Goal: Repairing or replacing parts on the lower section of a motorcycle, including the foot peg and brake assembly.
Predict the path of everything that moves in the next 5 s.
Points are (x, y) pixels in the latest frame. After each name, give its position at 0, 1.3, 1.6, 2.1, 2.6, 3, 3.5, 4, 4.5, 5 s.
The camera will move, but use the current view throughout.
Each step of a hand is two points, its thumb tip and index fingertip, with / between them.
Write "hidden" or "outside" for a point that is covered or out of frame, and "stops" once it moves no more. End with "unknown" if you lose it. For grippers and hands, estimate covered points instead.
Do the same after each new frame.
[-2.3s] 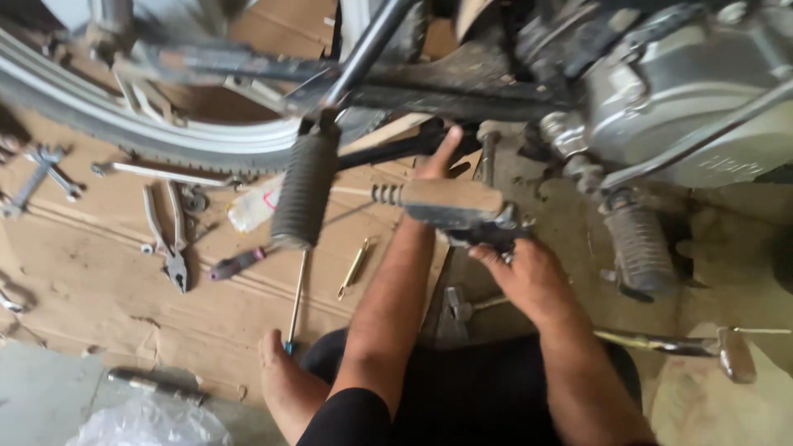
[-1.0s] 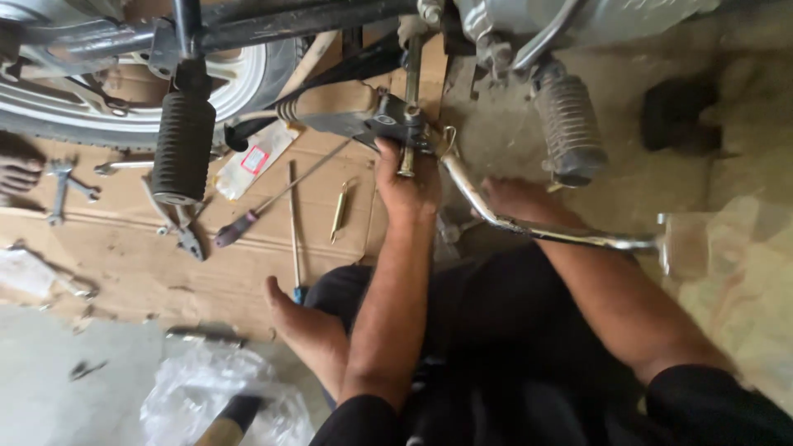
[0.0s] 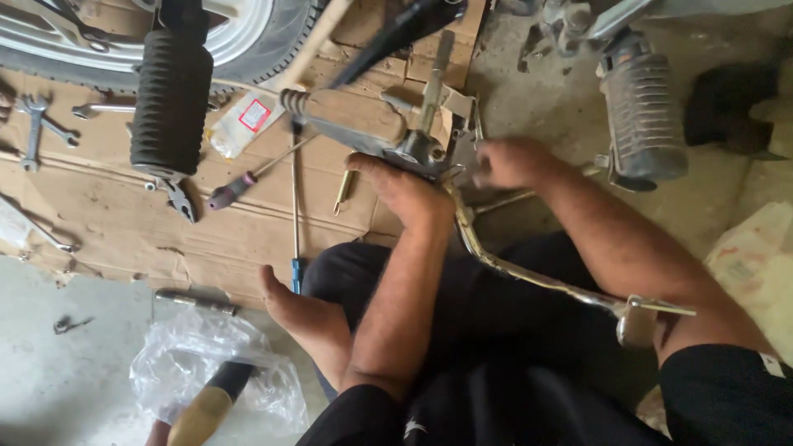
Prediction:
brake pedal assembly with chrome lever: (409, 149) (372, 174) (395, 163) (380, 175) (365, 192) (366, 191) (360, 189) (357, 184) (362, 185) (378, 178)
steel hammer: (511, 198) (481, 110) (467, 116) (463, 125) (494, 108) (483, 111) (465, 124) (444, 113) (459, 125) (441, 125)
left hand: (353, 162)/(390, 126) (335, 193)/(347, 159) (391, 179)/(370, 149) (366, 185)/(367, 154) (338, 212)/(349, 180) (341, 210)/(351, 187) (335, 199)/(342, 177) (330, 205)/(336, 181) (327, 196)/(335, 173) (352, 184)/(345, 164)
right hand: (474, 174)/(480, 155) (459, 91)/(457, 98) (453, 92)/(444, 95) (448, 101)/(436, 104) (482, 99)/(485, 91) (480, 93)/(478, 94) (465, 103)/(452, 108) (446, 89)/(424, 83) (465, 103)/(463, 107) (462, 91)/(441, 90)

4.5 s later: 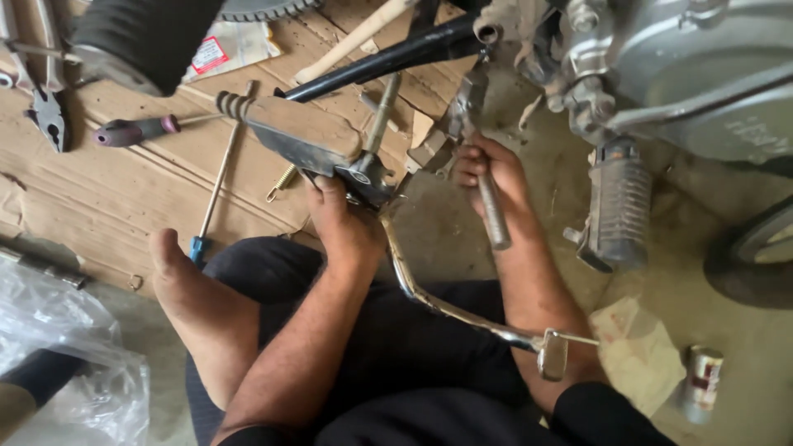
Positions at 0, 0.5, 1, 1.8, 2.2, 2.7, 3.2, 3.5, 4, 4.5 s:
brake pedal assembly with chrome lever: (357, 177) (380, 177) (411, 181) (437, 144) (468, 126) (437, 126) (440, 132) (439, 137) stops
steel hammer: (478, 159) (479, 151) (479, 147) (475, 139) (486, 180) (471, 148) (474, 153) (482, 159) (493, 170) (485, 169)
left hand: (317, 175)/(331, 152) (351, 173)/(347, 147) (398, 201)/(378, 135) (430, 170)/(398, 110) (453, 161)/(413, 101) (435, 157)/(408, 110) (436, 161)/(418, 122) (440, 162)/(429, 121) (433, 168)/(425, 129) (430, 176)/(424, 141)
right hand: (477, 136)/(473, 139) (482, 124)/(461, 114) (481, 122)/(460, 107) (474, 112)/(465, 117) (471, 123)/(468, 126) (473, 116)/(467, 116) (470, 125)/(466, 125) (478, 128)/(481, 138) (489, 136)/(484, 142) (477, 149)/(477, 151)

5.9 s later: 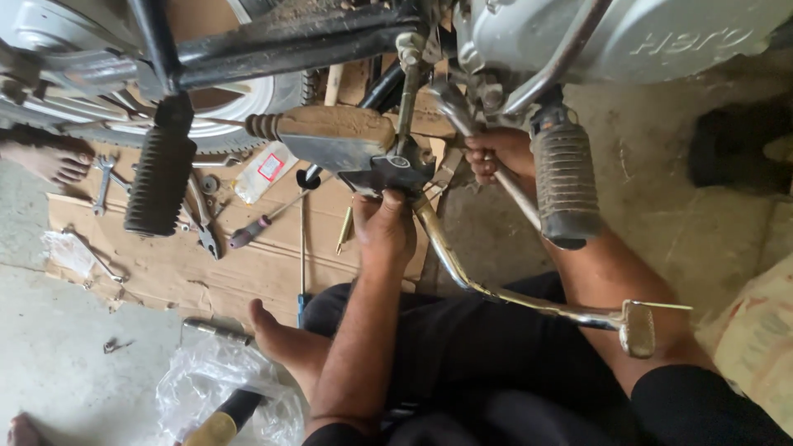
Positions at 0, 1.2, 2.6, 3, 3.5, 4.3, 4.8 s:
brake pedal assembly with chrome lever: (392, 168) (407, 129) (394, 189) (394, 196) (412, 162) (404, 163) (405, 152)
steel hammer: (486, 151) outside (456, 288) (457, 295) (452, 243) (456, 277) (460, 245)
left hand: (393, 195)/(392, 167) (381, 150)/(388, 123) (369, 211)/(384, 177) (362, 221)/(390, 185) (373, 198)/(390, 206) (367, 194)/(395, 165) (372, 188)/(395, 175)
right hand: (469, 139)/(477, 144) outside (428, 295)/(456, 266) (429, 304)/(452, 281) (420, 291)/(432, 258) (408, 300)/(422, 250) (430, 281)/(423, 234)

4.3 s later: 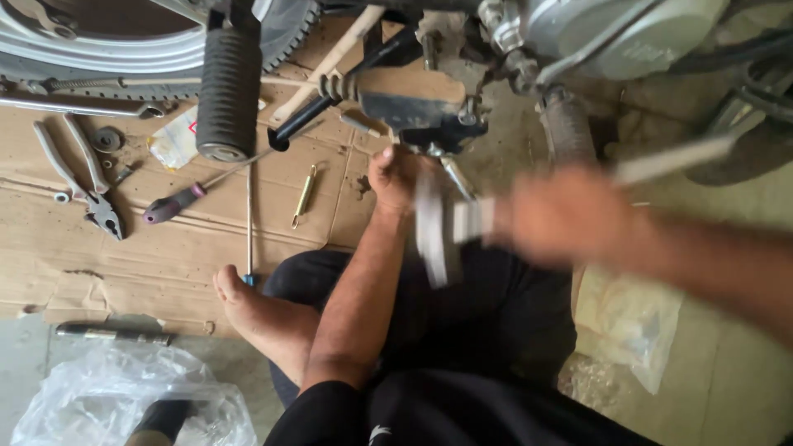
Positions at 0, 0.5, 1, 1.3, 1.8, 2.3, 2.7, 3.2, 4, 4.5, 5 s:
brake pedal assembly with chrome lever: (428, 121) (418, 114) (415, 131) (413, 152) (403, 134) (380, 142) (390, 142) (387, 140) (384, 149) (426, 163) (412, 151)
steel hammer: (527, 204) (532, 176) (552, 290) (577, 321) (486, 235) (427, 116) (424, 115) (430, 140) (431, 147) (417, 112) (422, 105)
left hand: (387, 149)/(414, 123) (381, 148)/(403, 137) (390, 151)/(408, 119) (387, 169)/(401, 137) (375, 159)/(386, 114) (348, 168)/(370, 125) (359, 166)/(385, 132) (351, 163)/(371, 129) (345, 171)/(364, 138) (376, 176)/(406, 136) (375, 165)/(405, 132)
right hand: (480, 229)/(481, 188) (501, 210)/(488, 171) (522, 318)/(507, 274) (551, 338)/(549, 302) (457, 246)/(469, 233) (426, 123)/(413, 130) (429, 118)/(414, 121) (427, 127)/(420, 131) (422, 130)/(415, 122) (418, 140)/(417, 142) (417, 152)/(411, 154)

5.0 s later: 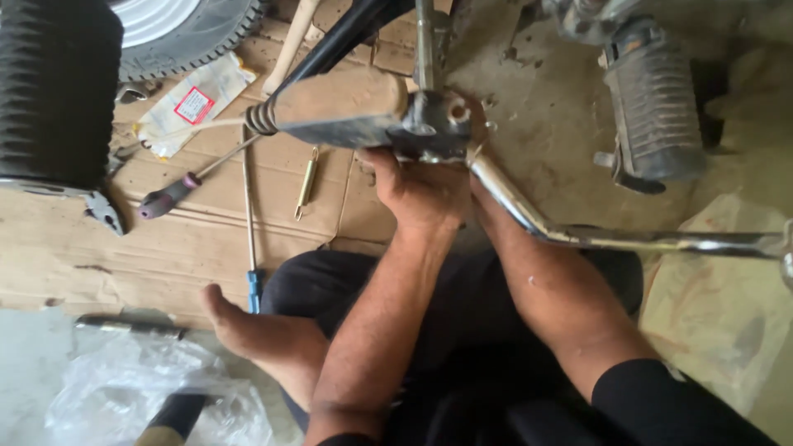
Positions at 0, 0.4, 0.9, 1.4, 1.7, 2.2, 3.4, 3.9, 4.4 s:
brake pedal assembly with chrome lever: (415, 128) (437, 116) (447, 102) (437, 91) (471, 100) (382, 122) (417, 72) (410, 79) (422, 39)
steel hammer: (439, 50) (425, 55) (433, 48) (461, 234) (502, 299) (583, 325) (575, 171) (571, 179) (573, 105)
left hand: (361, 156)/(405, 100) (370, 149)/(417, 96) (373, 139)/(407, 78) (370, 127)/(393, 69) (410, 112)/(438, 49) (359, 120)/(393, 61) (376, 124)/(405, 118) (376, 115)/(436, 119) (373, 75)/(412, 57)
right hand: (435, 115)/(428, 118) (437, 113)/(423, 111) (450, 92)/(431, 86) (465, 133)/(443, 124) (481, 275)/(494, 292) (596, 357)/(588, 300) (564, 183)/(501, 150) (545, 193)/(498, 166) (536, 153)/(533, 101)

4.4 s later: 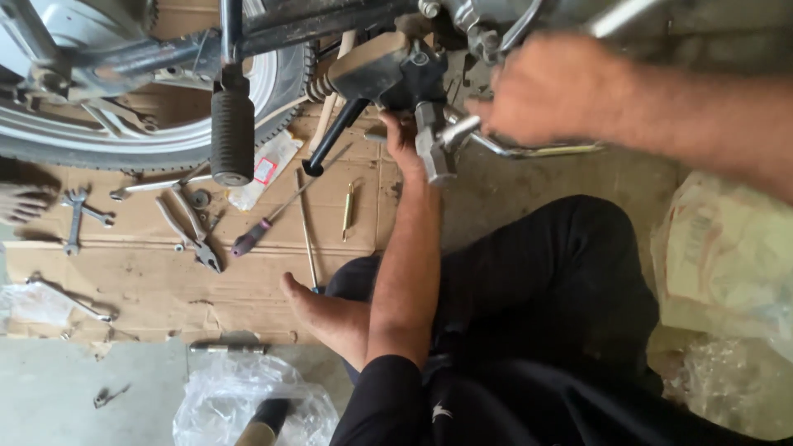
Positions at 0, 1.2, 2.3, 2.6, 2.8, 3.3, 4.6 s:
brake pedal assembly with chrome lever: (406, 74) (440, 151) (406, 162) stops
steel hammer: (508, 93) (461, 155) (480, 220) (474, 212) (462, 228) (455, 225) (421, 229)
black metal motorcycle stand: (337, 130) (337, 130) (354, 125) (341, 123) (340, 129) (336, 133) (315, 117)
dusty tan flat link arm: (328, 111) (328, 111) (322, 121) (295, 125) (268, 141) (212, 161) (212, 161)
left hand: (381, 116)/(408, 101) (413, 91)/(427, 70) (321, 125)/(342, 109) (308, 120)/(336, 102) (286, 146)/(304, 124) (283, 194)/(292, 137) (214, 146)/(232, 148)
right hand: (492, 128)/(484, 97) (502, 154)/(500, 115) (487, 238)/(504, 207) (481, 229)/(480, 209) (478, 218)/(488, 197) (474, 204)/(483, 188) (381, 76)/(381, 87)

